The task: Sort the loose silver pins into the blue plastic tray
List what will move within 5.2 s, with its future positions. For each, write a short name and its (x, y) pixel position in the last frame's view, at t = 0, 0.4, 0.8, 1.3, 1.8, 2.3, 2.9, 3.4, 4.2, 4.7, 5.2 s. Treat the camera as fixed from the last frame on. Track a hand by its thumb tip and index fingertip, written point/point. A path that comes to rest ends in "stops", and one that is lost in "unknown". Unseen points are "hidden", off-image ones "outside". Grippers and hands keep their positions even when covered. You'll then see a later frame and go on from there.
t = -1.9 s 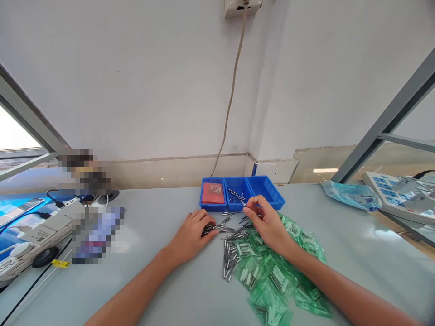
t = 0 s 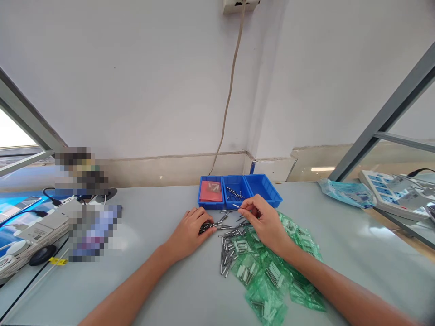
silver pin: (237, 206) (241, 200) (239, 201) (239, 202) (242, 199) (238, 206) (241, 200) (237, 207) (241, 201) (235, 207) (235, 208)

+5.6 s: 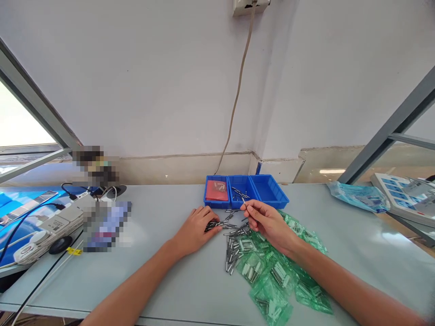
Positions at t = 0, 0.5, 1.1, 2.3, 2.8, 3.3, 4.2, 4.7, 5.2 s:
silver pin: (244, 202) (241, 206) (243, 202) (248, 197) (248, 198) (232, 212) hidden hidden hidden
right hand: (248, 205)/(242, 209) (244, 209)/(245, 210) (247, 205)/(244, 210) (249, 201)/(249, 207) (250, 199)/(247, 205) (237, 224)/(234, 218) (240, 222)/(241, 227) (240, 223)/(242, 228) (241, 223)/(235, 223)

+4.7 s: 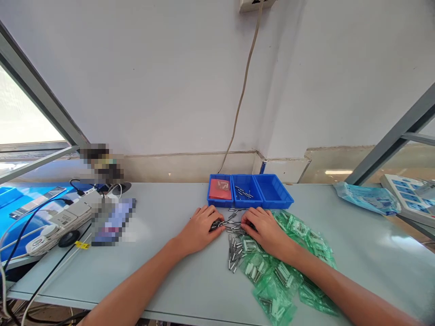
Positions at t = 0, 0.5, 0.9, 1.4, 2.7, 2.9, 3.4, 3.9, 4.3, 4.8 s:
right hand: (243, 222)/(246, 228) (244, 222)/(238, 222) (243, 223)/(243, 227) (245, 223)/(241, 225) (249, 213)/(246, 215) (249, 212)/(246, 215) (249, 212)/(246, 214) (249, 212)/(246, 214) (249, 211)/(249, 213) (248, 210)/(252, 214)

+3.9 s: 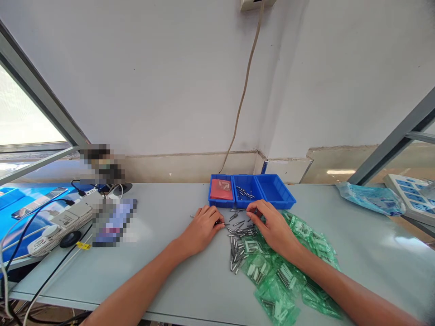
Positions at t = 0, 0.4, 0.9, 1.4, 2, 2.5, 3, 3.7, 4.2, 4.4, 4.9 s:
silver pin: (245, 211) (245, 211) (246, 211) (246, 210) (254, 203) (250, 204) (250, 203) (251, 202) (250, 202) (251, 200) (250, 205)
right hand: (251, 212)/(248, 214) (250, 211)/(250, 214) (250, 210)/(254, 214) (250, 208)/(255, 214) (257, 201)/(256, 211) (253, 205)/(254, 207) (253, 204)/(253, 208) (254, 203)/(252, 209) (254, 203)/(251, 207) (254, 204)/(252, 205) (252, 206)/(253, 208)

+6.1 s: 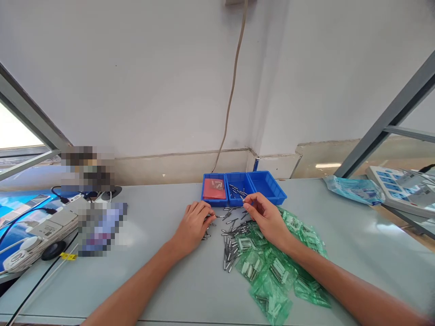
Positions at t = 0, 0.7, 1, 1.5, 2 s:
silver pin: hidden (203, 252) (205, 253) (214, 251) (218, 243)

